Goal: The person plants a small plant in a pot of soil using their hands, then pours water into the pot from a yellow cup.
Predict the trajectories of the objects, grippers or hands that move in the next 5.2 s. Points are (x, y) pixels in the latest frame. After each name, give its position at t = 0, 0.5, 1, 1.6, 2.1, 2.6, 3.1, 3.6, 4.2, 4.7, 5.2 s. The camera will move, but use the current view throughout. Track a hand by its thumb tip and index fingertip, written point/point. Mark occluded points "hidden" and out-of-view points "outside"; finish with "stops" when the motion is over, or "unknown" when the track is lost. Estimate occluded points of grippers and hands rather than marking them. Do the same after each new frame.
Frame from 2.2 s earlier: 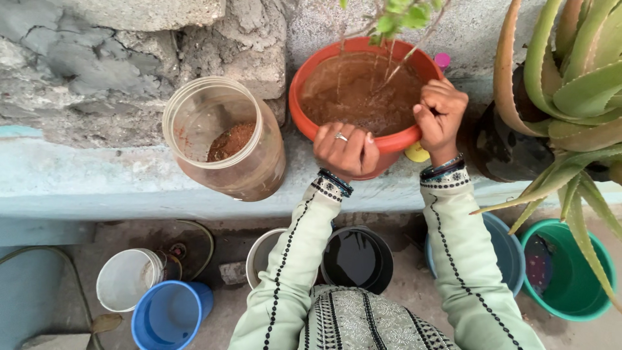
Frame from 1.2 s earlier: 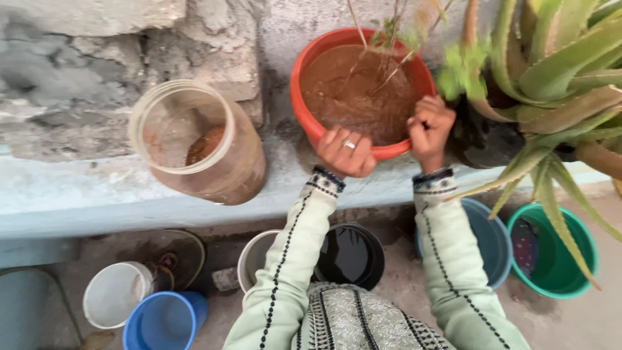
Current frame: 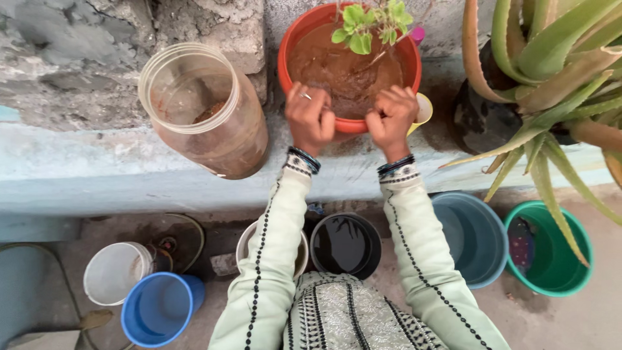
left hand: (326, 106)/(325, 106) (343, 108)/(347, 105) (332, 66)/(323, 46) (332, 66)/(326, 54) (332, 61)/(325, 55) (331, 64)/(324, 55) (339, 57)/(330, 52) (340, 44)/(326, 35) (330, 49)/(322, 34) (323, 65)/(323, 44) (321, 64)/(324, 43)
right hand: (372, 110)/(385, 116) (391, 108)/(407, 109) (387, 92)/(385, 73) (373, 92)/(375, 75) (387, 78)/(384, 71) (394, 53)/(391, 36) (390, 27)/(392, 15) (385, 28)/(388, 19) (411, 63)/(407, 44) (384, 28)/(375, 15) (376, 31)/(368, 20)

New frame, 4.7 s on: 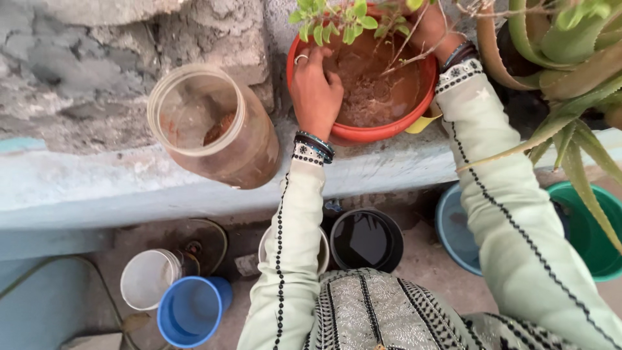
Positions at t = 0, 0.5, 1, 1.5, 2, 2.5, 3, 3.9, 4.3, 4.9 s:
left hand: (328, 73)/(326, 51) (326, 71)/(328, 50) (323, 78)/(327, 62) (324, 76)/(327, 70) stops
right hand: (389, 24)/(379, 12) (381, 28)/(372, 18) (397, 35)/(390, 24) (385, 33)/(378, 25) (386, 44)/(378, 37) (409, 55)/(392, 41) (418, 88)/(406, 84) (398, 47)/(382, 37) (396, 48)/(385, 36) (412, 60)/(411, 56)

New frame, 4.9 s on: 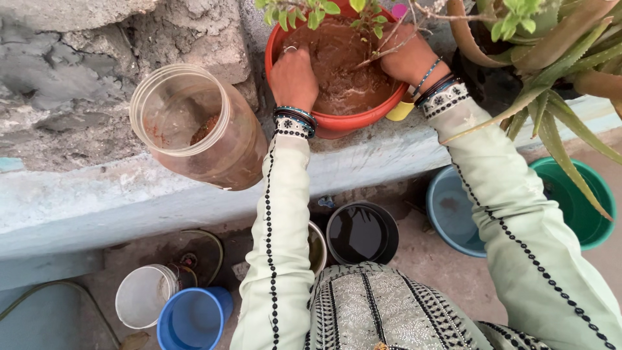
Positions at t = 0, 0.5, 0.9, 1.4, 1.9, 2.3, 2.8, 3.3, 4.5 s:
left hand: (300, 63)/(304, 61) (300, 63)/(304, 63) (300, 64)/(304, 63) (295, 61)/(303, 35) (287, 59)/(298, 31) (280, 58)/(290, 31) (274, 56)/(279, 27) stops
right hand: (383, 48)/(382, 45) (386, 67)/(382, 59) (376, 80)/(361, 74) (333, 103)/(339, 90) (326, 102)/(320, 99) (337, 93)/(314, 98) (322, 93)/(314, 92) (309, 81)/(293, 76) (314, 98)/(312, 93)

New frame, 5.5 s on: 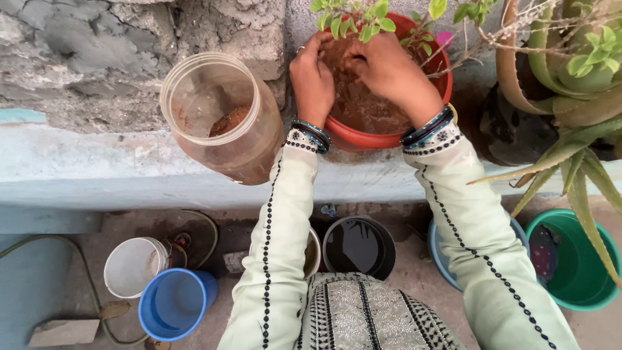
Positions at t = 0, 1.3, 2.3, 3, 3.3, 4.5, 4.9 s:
left hand: (315, 60)/(328, 32) (313, 61)/(324, 33) (321, 38)/(330, 43) (312, 38)/(324, 35) (311, 42)/(322, 36) (305, 46)/(309, 23) (304, 43)/(307, 21)
right hand: (348, 63)/(348, 59) (343, 98)/(339, 93) (334, 106)/(329, 106) (345, 96)/(339, 91) (354, 73)/(350, 69) (334, 76)/(330, 73) (331, 64)/(328, 51)

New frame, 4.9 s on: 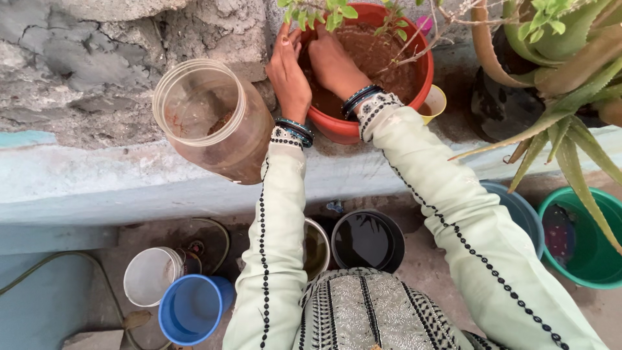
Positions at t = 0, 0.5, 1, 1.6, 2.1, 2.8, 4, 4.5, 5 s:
left hand: (283, 40)/(285, 20) (281, 41)/(285, 18) (276, 44)/(285, 20) (271, 46)/(283, 18) (274, 42)/(285, 18) (296, 36)/(294, 20) (293, 38)/(292, 21) stops
right hand: (316, 60)/(312, 47) (315, 56)/(306, 52) (313, 50)/(309, 41) (306, 63)/(297, 54) (343, 76)/(327, 75) (366, 112)/(352, 91) (338, 79)/(321, 64) (332, 76)/(324, 63) (335, 81)/(318, 75)

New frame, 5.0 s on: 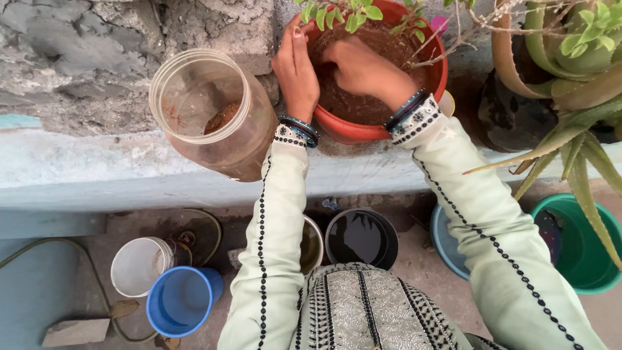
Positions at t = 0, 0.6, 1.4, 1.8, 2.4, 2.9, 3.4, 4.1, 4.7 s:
left hand: (298, 32)/(299, 11) (295, 32)/(297, 11) (296, 31)/(297, 12) (295, 32)/(296, 13) (295, 32)/(298, 14) (294, 45)/(298, 23) (297, 44)/(295, 22) (320, 44)/(311, 23) (324, 50)/(320, 26)
right hand: (341, 78)/(324, 71) (332, 74)/(313, 65) (343, 74)/(325, 76) (333, 74)/(322, 66) (327, 58)/(311, 46) (312, 63)/(307, 57) (325, 91)/(323, 84) (389, 104)/(375, 100) (393, 99)/(383, 94)

